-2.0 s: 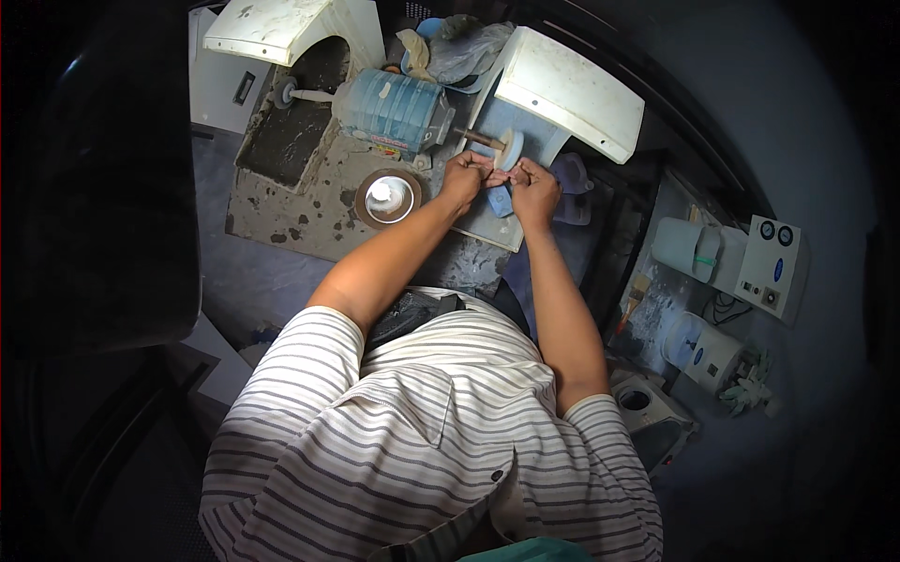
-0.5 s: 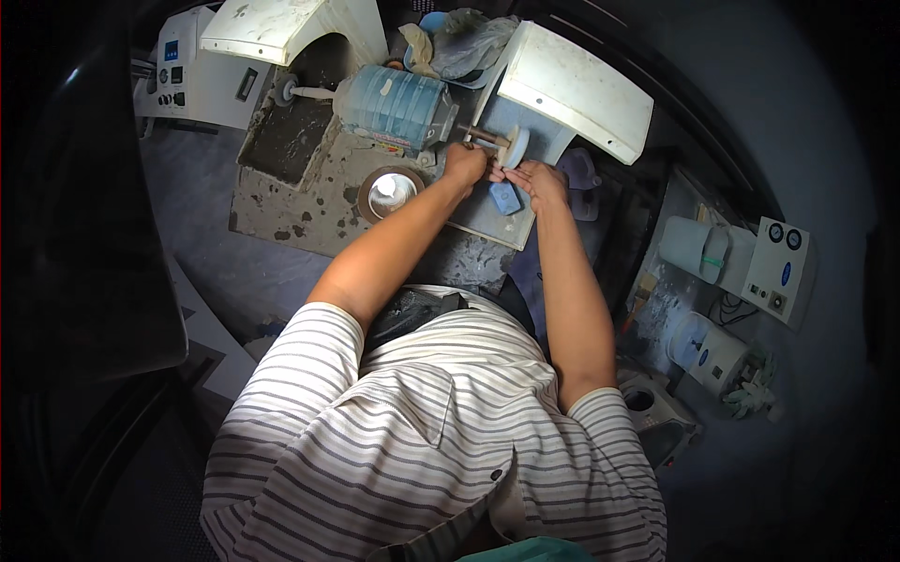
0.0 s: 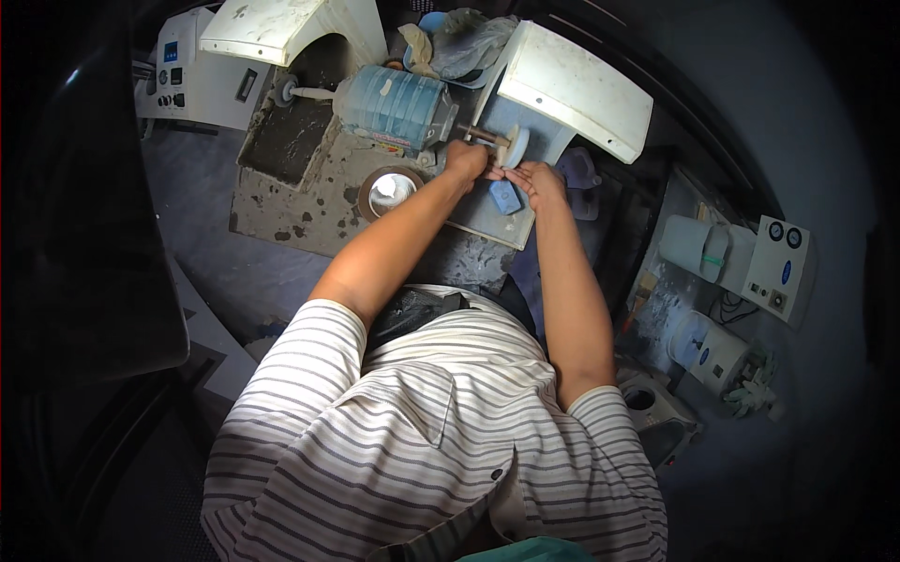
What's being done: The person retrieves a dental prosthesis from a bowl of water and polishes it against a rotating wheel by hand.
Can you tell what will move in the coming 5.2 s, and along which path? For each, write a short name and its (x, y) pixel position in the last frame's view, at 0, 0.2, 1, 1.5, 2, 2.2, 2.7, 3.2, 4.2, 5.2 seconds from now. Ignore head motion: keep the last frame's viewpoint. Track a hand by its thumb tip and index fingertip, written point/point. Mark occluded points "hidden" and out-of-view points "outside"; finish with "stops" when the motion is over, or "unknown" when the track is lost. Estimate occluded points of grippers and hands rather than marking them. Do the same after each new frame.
pink U-shaped denture: (496, 173) (492, 175) (424, 267) (385, 320) (383, 311) (412, 284) (491, 236) (479, 220) stops
left hand: (490, 149)/(495, 155) (486, 154)/(490, 161) (429, 212)/(444, 202) (412, 235)/(427, 225) (404, 232)/(417, 220) (411, 226)/(421, 213) (358, 197)/(352, 191) (404, 198)/(404, 184) (462, 183)/(467, 180) (480, 198)/(486, 181)
right hand: (525, 162)/(519, 163) (520, 165)/(515, 166) (490, 230)/(490, 213) (452, 262)/(455, 244) (460, 253)/(462, 236) (477, 233)/(476, 220) (510, 217)/(509, 215) (514, 224)/(517, 217) (485, 186)/(490, 180) (494, 183)/(505, 181)

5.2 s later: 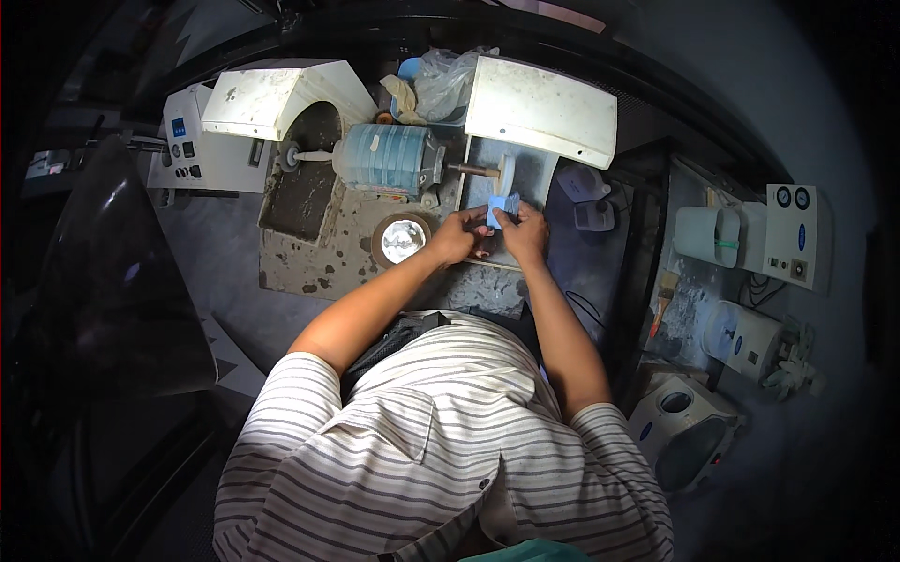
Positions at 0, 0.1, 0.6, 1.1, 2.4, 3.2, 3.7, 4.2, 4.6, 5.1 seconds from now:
pink denture: (478, 229) (477, 228) (478, 229) (470, 228) (496, 204) (494, 202) (503, 214) (499, 201) (506, 214) (505, 215)
left hand: (486, 230)/(489, 212) (486, 231)/(488, 209) (486, 229)/(486, 207) (478, 226)/(480, 207) (486, 192)/(490, 194) (489, 189)/(494, 188) (493, 198)/(497, 198) (489, 188)/(497, 186) (496, 197)/(498, 194) (497, 198)/(500, 196)
right hand: (496, 213)/(507, 209) (499, 213)/(507, 210) (499, 210)/(509, 218) (496, 203)/(498, 210) (513, 196)/(514, 193) (515, 192)/(513, 191) (515, 212)/(517, 206) (515, 193)/(517, 189) (518, 204)/(520, 199) (517, 209)/(521, 201)

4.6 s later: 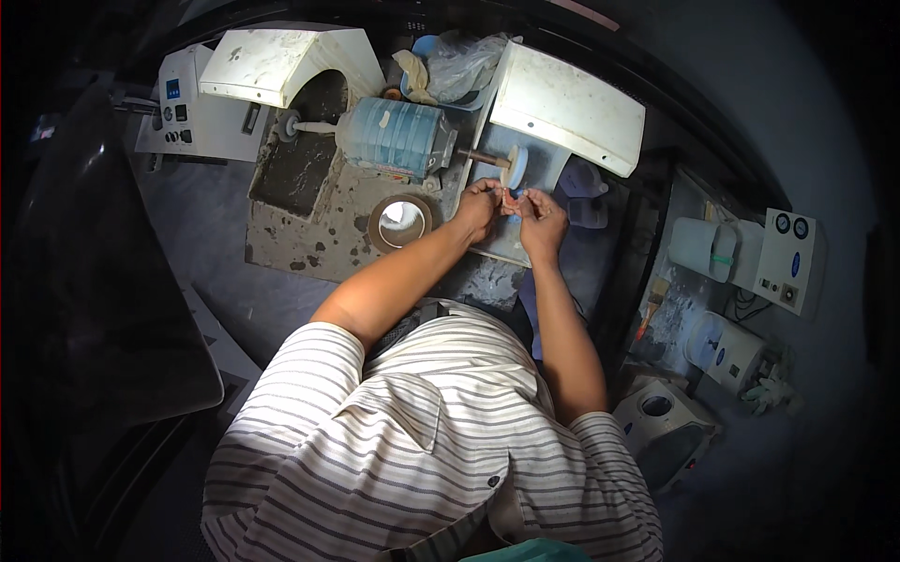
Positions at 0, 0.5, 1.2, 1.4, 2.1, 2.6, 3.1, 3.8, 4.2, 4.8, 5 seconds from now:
pink denture: (509, 204) (508, 205) (504, 191) (503, 191) (500, 186) (501, 188) (499, 186) (506, 197) (507, 200) (502, 191) (505, 192)

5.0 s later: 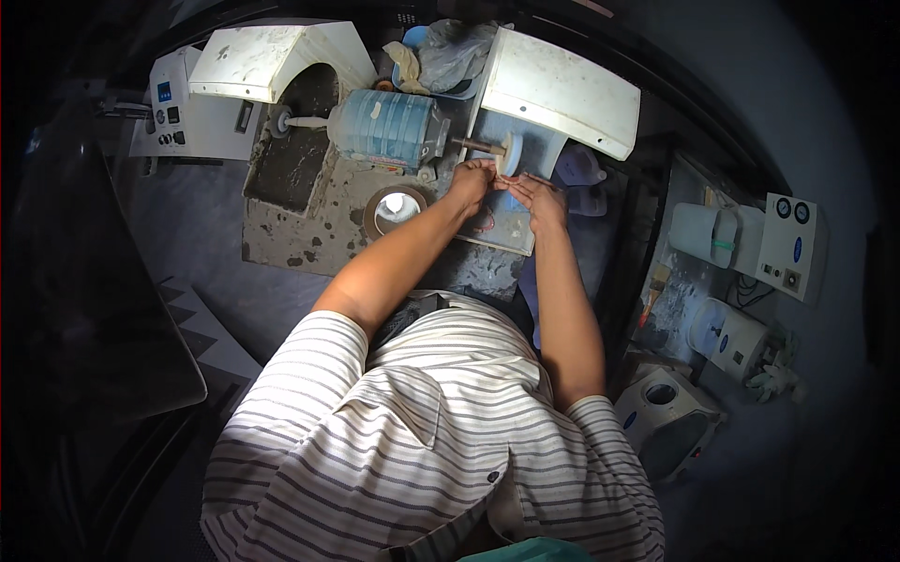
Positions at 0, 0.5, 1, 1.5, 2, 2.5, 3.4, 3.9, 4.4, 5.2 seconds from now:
pink denture: (501, 181) (496, 178) (503, 187) (506, 191) (506, 193) (503, 188) (500, 177) (493, 175) (487, 173) (475, 174)
left hand: (493, 164)/(500, 164) (490, 162)/(497, 160) (492, 173)/(498, 169) (497, 176)/(501, 176) (497, 176)/(501, 178) (494, 171)/(500, 175) (492, 158)/(498, 159) (490, 161)/(492, 160) (484, 160)/(486, 159) (477, 168)/(475, 166)
right hand: (522, 175)/(521, 175) (519, 173)/(518, 172) (515, 187)/(518, 181) (519, 195)/(522, 187) (521, 195)/(524, 189) (521, 185)/(522, 183) (519, 169)/(520, 167) (518, 168)/(519, 168) (509, 172)/(513, 169) (485, 177)/(482, 174)

